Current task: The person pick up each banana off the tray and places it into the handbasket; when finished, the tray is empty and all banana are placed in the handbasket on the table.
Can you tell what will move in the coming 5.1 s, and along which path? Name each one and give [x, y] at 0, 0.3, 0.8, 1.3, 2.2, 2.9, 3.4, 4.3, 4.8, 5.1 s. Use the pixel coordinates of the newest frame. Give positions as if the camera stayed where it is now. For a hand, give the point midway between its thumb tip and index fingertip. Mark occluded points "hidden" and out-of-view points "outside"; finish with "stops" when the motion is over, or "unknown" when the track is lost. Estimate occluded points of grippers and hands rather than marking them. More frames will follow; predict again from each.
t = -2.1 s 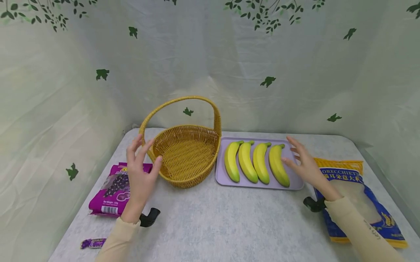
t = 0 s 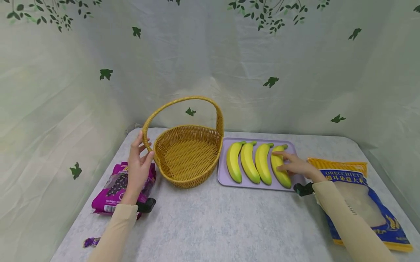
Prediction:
yellow banana: [279, 167] [278, 163] [251, 156] [213, 157] [174, 158] [172, 162] stops
right hand: [268, 161] [268, 156] [241, 151] [202, 156] [165, 159] [166, 165] [172, 156] [247, 140] [265, 145] [261, 154]

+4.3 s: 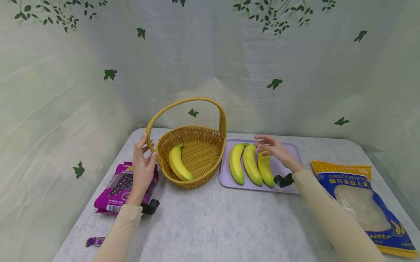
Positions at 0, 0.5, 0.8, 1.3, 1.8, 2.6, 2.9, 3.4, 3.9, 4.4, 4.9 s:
yellow banana: [264, 166] [264, 166] [264, 166] [264, 166] [263, 160] [222, 157] [206, 157] [190, 152] [188, 157] stops
right hand: [250, 142] [268, 147] [264, 155] [255, 159] [254, 152] [212, 155] [196, 155] [180, 149] [178, 156] [178, 158] [185, 145]

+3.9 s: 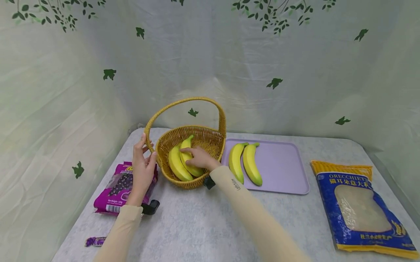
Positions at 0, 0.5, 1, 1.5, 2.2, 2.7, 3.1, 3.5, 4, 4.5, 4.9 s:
yellow banana: [250, 164] [250, 164] [250, 164] [250, 164] [250, 164] [249, 164] [248, 163] [244, 160] [225, 161] [205, 154] [197, 148]
right hand: [178, 156] [178, 158] [185, 145] [231, 143] [252, 151] [240, 160] [239, 159] [235, 157] [217, 161] [196, 152] [187, 145]

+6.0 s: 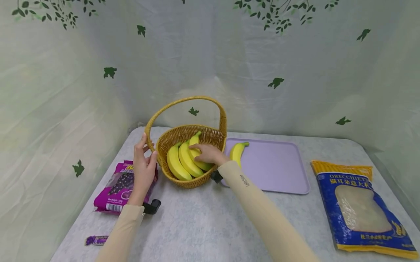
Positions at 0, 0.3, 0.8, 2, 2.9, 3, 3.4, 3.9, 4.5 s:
yellow banana: [236, 155] [236, 155] [236, 155] [236, 155] [236, 162] [236, 162] [221, 163] [205, 149] [203, 145]
right hand: [186, 153] [185, 156] [190, 146] [232, 153] [229, 154] [228, 153] [213, 156] [197, 143] [195, 144]

